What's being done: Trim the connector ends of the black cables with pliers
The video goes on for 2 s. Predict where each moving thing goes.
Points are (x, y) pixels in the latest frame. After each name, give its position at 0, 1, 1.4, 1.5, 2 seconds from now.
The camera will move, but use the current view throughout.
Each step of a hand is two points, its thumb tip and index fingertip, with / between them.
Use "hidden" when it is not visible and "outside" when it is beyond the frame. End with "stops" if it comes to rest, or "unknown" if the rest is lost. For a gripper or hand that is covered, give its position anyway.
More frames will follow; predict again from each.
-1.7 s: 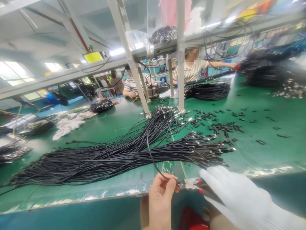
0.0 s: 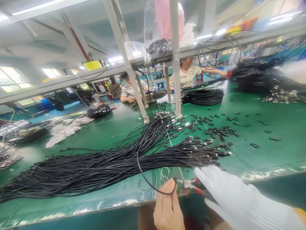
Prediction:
black cable with metal connector: (139, 163) (136, 163) (141, 156) (143, 155) (158, 157)
left hand: (171, 186)/(174, 182) (168, 183)/(172, 177) (168, 177)/(167, 177) (168, 177)/(168, 177) (172, 181)/(174, 184)
right hand: (214, 191)/(201, 174) (210, 180)/(206, 186) (207, 185)/(207, 179) (212, 183)/(206, 172) (209, 189)/(201, 170)

